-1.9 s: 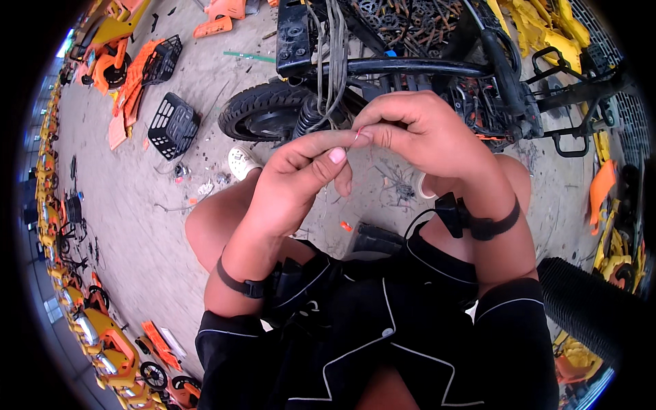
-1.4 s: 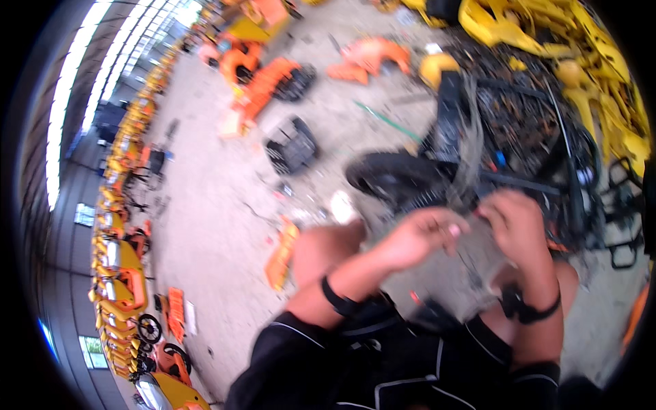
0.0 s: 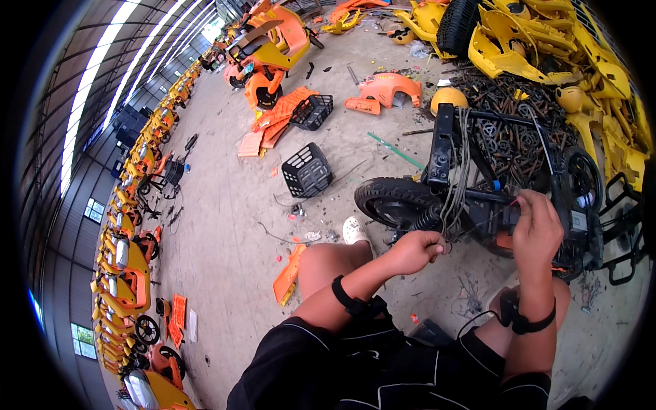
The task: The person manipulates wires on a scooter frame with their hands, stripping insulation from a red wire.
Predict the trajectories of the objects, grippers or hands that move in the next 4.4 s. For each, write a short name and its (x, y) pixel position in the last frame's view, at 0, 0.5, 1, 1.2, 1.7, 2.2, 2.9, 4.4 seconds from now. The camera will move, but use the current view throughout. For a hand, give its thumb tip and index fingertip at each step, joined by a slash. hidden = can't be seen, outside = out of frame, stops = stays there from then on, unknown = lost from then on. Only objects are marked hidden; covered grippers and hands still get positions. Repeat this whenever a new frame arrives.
thin red wire: (482, 222) (480, 220) (479, 223) (481, 227) (488, 233) (488, 235) (483, 236) (484, 240)
left hand: (440, 249)/(442, 253) (433, 250)/(432, 254) (426, 256)/(426, 257) (425, 257)/(425, 258) (427, 261)/(427, 260) (427, 265)/(427, 265) (425, 266)/(425, 265) (430, 260)/(430, 260)

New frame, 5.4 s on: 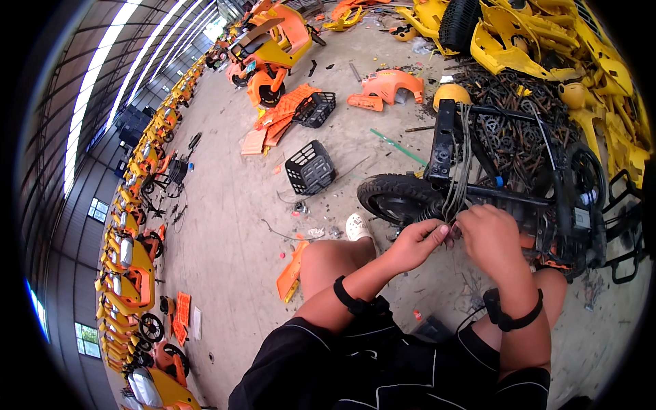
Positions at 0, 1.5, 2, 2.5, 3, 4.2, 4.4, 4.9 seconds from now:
thin red wire: (452, 230) (454, 244) hidden hidden hidden (450, 228) (451, 221) (442, 223)
left hand: (445, 232)/(451, 235) (452, 248)/(448, 256) (461, 249)/(452, 252) (449, 240)/(447, 239) (438, 243)/(431, 245) (440, 239)/(451, 239) (438, 234)/(447, 235) (438, 237)/(440, 226)
right hand: (465, 230)/(467, 227) (574, 331)/(616, 268) (527, 336)/(589, 263) (498, 244)/(536, 138) unknown

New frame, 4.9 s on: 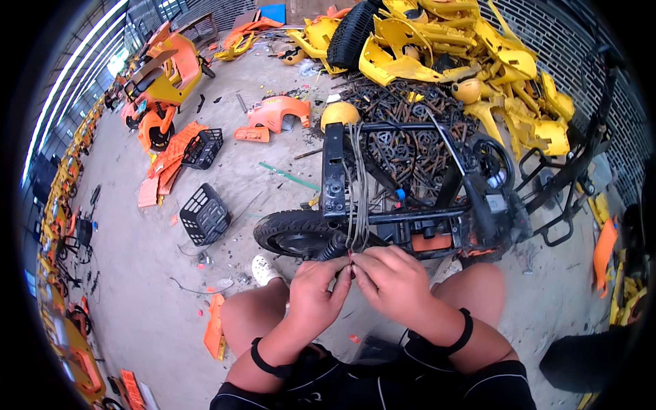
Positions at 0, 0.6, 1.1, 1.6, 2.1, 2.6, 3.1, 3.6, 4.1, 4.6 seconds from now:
thin red wire: (350, 258) (374, 253) (369, 259) (373, 266) (366, 266) (364, 261) (371, 257) (365, 256) (366, 262) (372, 257)
left hand: (349, 273)/(349, 261) (373, 276)/(371, 261) (367, 277)/(367, 266) (364, 280)/(367, 270) (363, 273)/(364, 264) (363, 271)/(363, 260) (368, 271)/(366, 256) (363, 268)/(362, 256) (365, 271)/(368, 267) (366, 266)/(370, 261)
right hand: (359, 270)/(357, 256) (380, 268)/(378, 256) (377, 269)/(378, 262) (381, 268)/(385, 260) (374, 271)/(374, 258) (372, 267)/(370, 254) (375, 264)/(373, 254) (370, 263)/(371, 256) (370, 270)/(370, 262) (373, 261)/(375, 256)

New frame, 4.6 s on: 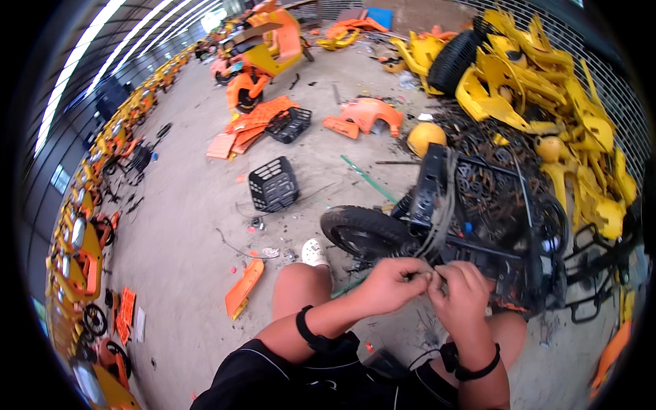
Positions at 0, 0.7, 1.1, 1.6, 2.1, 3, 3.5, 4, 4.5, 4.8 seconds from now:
thin red wire: (433, 272) (419, 274) (424, 274) (424, 276) (425, 273) (419, 271) (418, 270) (420, 270) (422, 272) (424, 275)
left hand: (424, 278)/(429, 275) (408, 282)/(413, 280) (407, 289)/(414, 286) (421, 295)/(425, 292) (426, 281)/(424, 287) (418, 279)/(418, 271) (417, 279)/(417, 274) (417, 281)/(419, 274) stops
right hand: (433, 275)/(437, 270) (424, 273)/(431, 269) (429, 270)/(434, 267) (428, 274)/(429, 270) (430, 273)/(429, 272) (423, 279)/(423, 261) (422, 278)/(423, 263) (424, 281)/(428, 267) (425, 280)/(431, 271) (425, 282)/(432, 273)

